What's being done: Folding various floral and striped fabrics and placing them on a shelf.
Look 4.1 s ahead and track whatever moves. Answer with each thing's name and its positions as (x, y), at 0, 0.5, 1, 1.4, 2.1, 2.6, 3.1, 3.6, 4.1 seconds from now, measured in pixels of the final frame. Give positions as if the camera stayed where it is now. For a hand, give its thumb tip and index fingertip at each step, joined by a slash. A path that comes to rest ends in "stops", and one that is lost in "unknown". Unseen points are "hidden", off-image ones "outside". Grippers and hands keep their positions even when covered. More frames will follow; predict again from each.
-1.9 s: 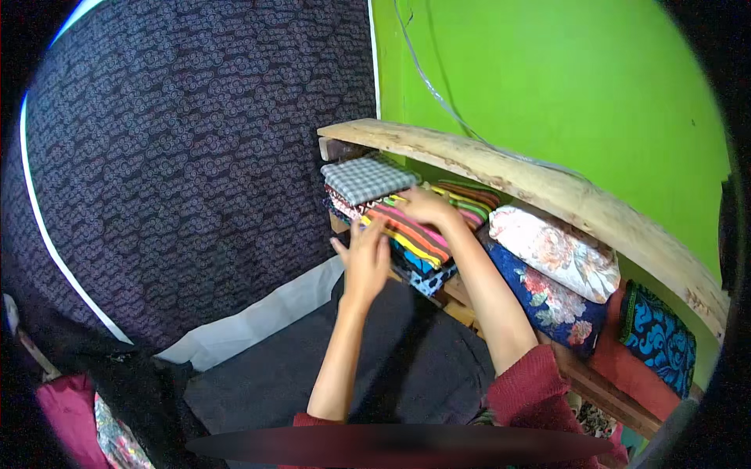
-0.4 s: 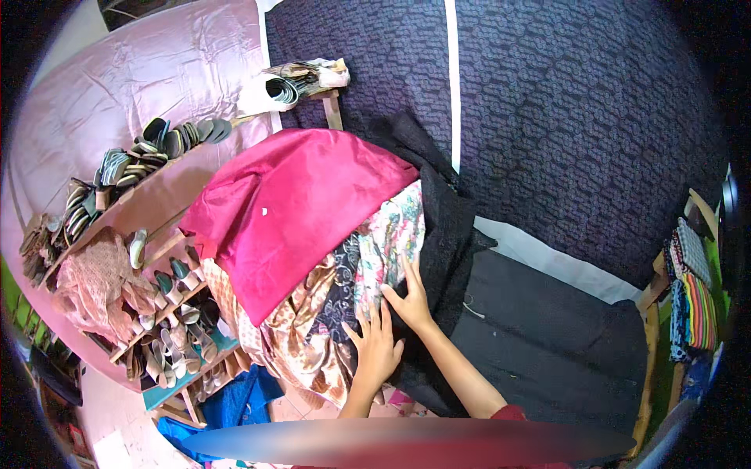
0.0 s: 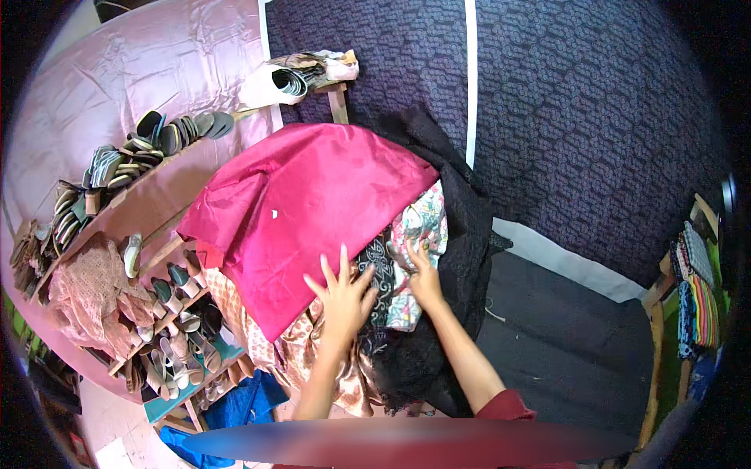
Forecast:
white fabric with pink and green floral print: (418, 244) (435, 262) (441, 268) (475, 268) (585, 292) (541, 347) (582, 367) stops
magenta satin fabric: (307, 211) (295, 193) (295, 194) (289, 199) (300, 200) stops
black knit fabric: (464, 258) (464, 258) (464, 258) (464, 258) (464, 258) (464, 258) (464, 258) (474, 280) (442, 261)
left hand: (375, 291)/(370, 268) (318, 230)/(336, 204) (328, 232)/(340, 206) (340, 234)/(342, 211) (368, 260)/(357, 234) (466, 347)/(475, 305) (550, 355)/(551, 352) (521, 351)/(524, 333) (411, 335)/(417, 321)
right hand: (417, 273)/(408, 239) (463, 282)/(458, 269) (482, 283)/(470, 274) (542, 296)/(535, 291) (646, 360)/(647, 362) (619, 398)/(626, 387) (590, 410)/(629, 382) (588, 397)/(594, 395) (585, 399)/(592, 395)

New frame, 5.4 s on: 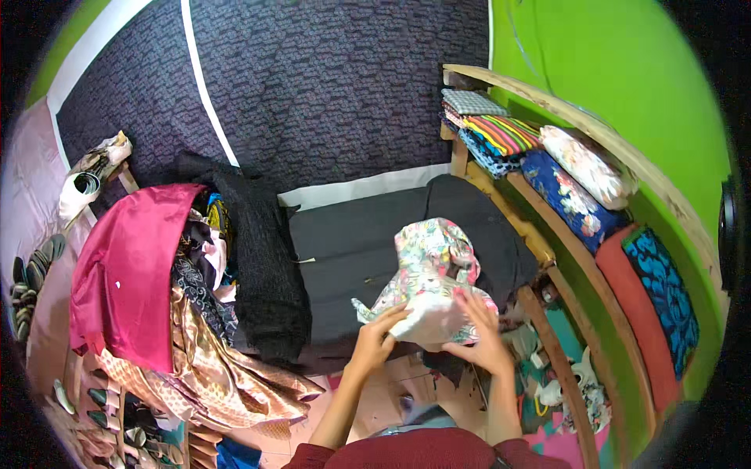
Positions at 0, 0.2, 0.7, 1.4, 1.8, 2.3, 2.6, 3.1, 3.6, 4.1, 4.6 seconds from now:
white fabric with pink and green floral print: (432, 281) (439, 298) (464, 393) outside (435, 452) (411, 450) (430, 422) (381, 415) (372, 421) (343, 415) (329, 399)
left hand: (391, 333)/(408, 311) (400, 382)/(429, 360) (414, 442)/(442, 427) (421, 443)/(432, 425) (439, 437)/(434, 418) (422, 428)/(419, 396) (405, 426)/(404, 419) (324, 384)/(327, 382) (339, 387)/(354, 378) (278, 364)/(315, 350) (240, 374)/(274, 358)
right hand: (446, 345)/(459, 300) (433, 372)/(442, 340) (438, 427)/(446, 413) (470, 432)/(466, 427) (478, 402)/(474, 381) (445, 414)/(438, 402) (475, 372)/(468, 362) (513, 349)/(514, 347) (434, 376)/(435, 349) (445, 421)/(430, 417) (401, 377)/(393, 376)

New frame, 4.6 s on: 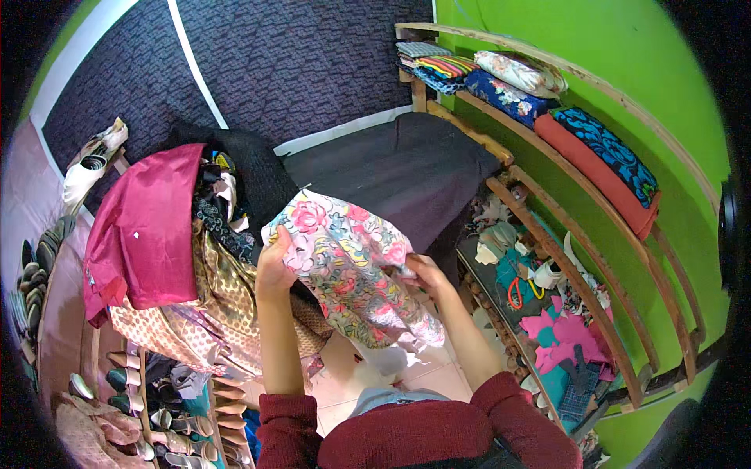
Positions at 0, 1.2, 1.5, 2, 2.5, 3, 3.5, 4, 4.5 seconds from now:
white fabric with pink and green floral print: (350, 267) (385, 223) (401, 259) (400, 250) (407, 241) (407, 259) (408, 256) (400, 266) (404, 260)
left hand: (279, 225)/(305, 211) (268, 221)/(271, 201) (294, 213)/(278, 207) (285, 198)/(276, 168) (287, 210)/(276, 162) (281, 218)/(285, 206) (268, 213)/(268, 200) (277, 219)/(274, 209) (276, 221)/(275, 203)
right hand: (406, 252)/(399, 259) (516, 166)/(524, 128) (504, 176)/(520, 151) (512, 178)/(521, 138) (523, 177)/(522, 145) (507, 193)/(503, 182) (518, 182)/(515, 173) (514, 193)/(511, 188) (520, 197)/(519, 172)

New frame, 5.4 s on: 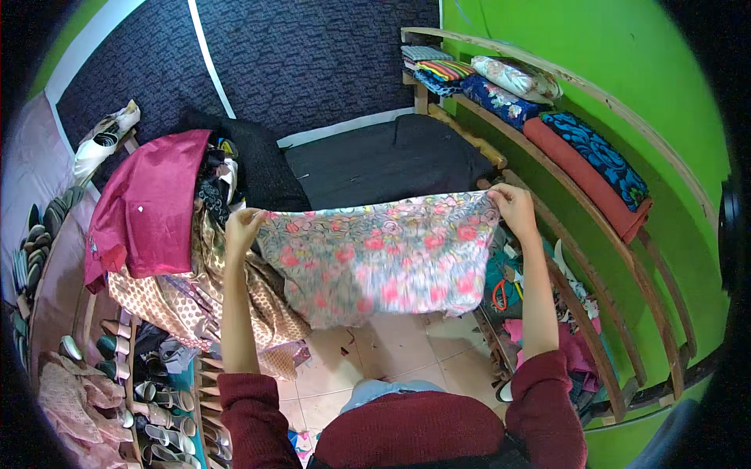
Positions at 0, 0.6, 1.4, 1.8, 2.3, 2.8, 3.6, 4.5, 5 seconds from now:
white fabric with pink and green floral print: (378, 258) (375, 250) (378, 290) (370, 280) (382, 248) (382, 236) (381, 189) (364, 158) (368, 183)
left hand: (264, 209)/(264, 211) (251, 203)/(254, 205) (283, 194)/(303, 201) (361, 191)/(382, 200) (357, 170)/(358, 179) (337, 156)/(343, 170) (344, 132)/(337, 134) (315, 89)/(305, 95) (324, 130)/(318, 132)
right hand: (492, 191)/(493, 193) (495, 186)/(491, 188) (431, 196)/(423, 193) (376, 198)/(370, 186) (400, 291)/(407, 272) (451, 211)/(459, 209) (443, 129)/(438, 128) (365, 83)/(364, 83) (362, 131)/(360, 119)

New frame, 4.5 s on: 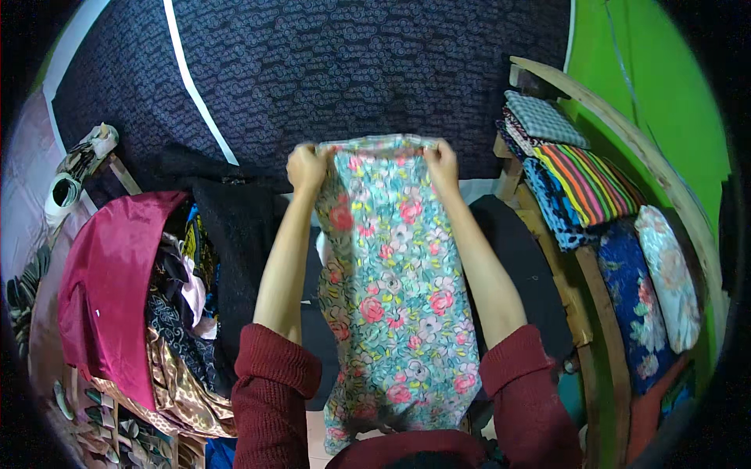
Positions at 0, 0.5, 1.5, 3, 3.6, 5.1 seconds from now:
white fabric with pink and green floral print: (397, 293) (396, 312) (397, 321) (406, 362) (399, 348) (400, 361)
left hand: (339, 146)/(322, 152) (351, 205)/(343, 203) (338, 380)/(326, 364) (344, 406)/(344, 398) (334, 412)/(340, 401) (349, 416)/(343, 392)
right hand: (429, 149)/(427, 148) (410, 216)/(410, 196) (431, 308)/(427, 283) (465, 417)/(467, 401) (399, 429)/(416, 408) (380, 468)/(381, 459)

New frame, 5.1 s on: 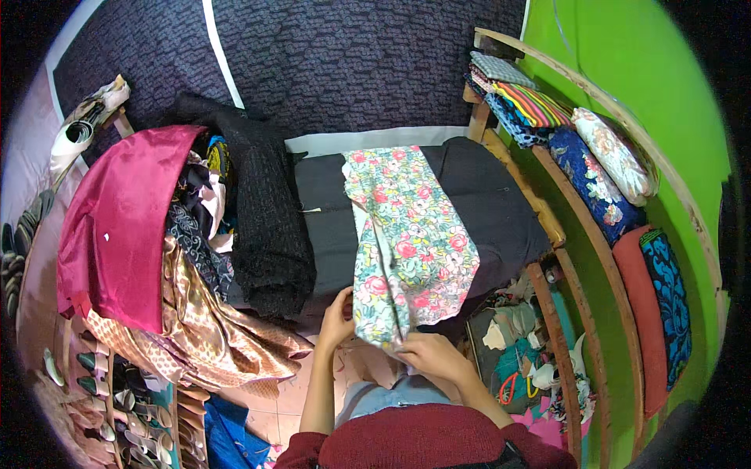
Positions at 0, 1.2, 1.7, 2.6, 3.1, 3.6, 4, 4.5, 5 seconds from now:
white fabric with pink and green floral print: (405, 240) (408, 227) (406, 225) (410, 226) (408, 223) (400, 213) (401, 217) (405, 217) (399, 219)
left hand: (362, 312)/(353, 287) (406, 309)/(395, 277) (406, 264)/(392, 232) (401, 296)/(409, 250) (441, 255)/(434, 232) (425, 256)/(422, 237) (433, 261)/(428, 238) (437, 273)/(438, 249) (423, 296)/(431, 257)
right hand: (402, 356)/(400, 348) (515, 253)/(507, 243) (502, 245)/(490, 237) (513, 259)/(515, 239) (488, 253)/(481, 249) (455, 253)/(450, 231) (474, 259)/(474, 247) (468, 252)/(475, 244) (445, 258)/(444, 230)

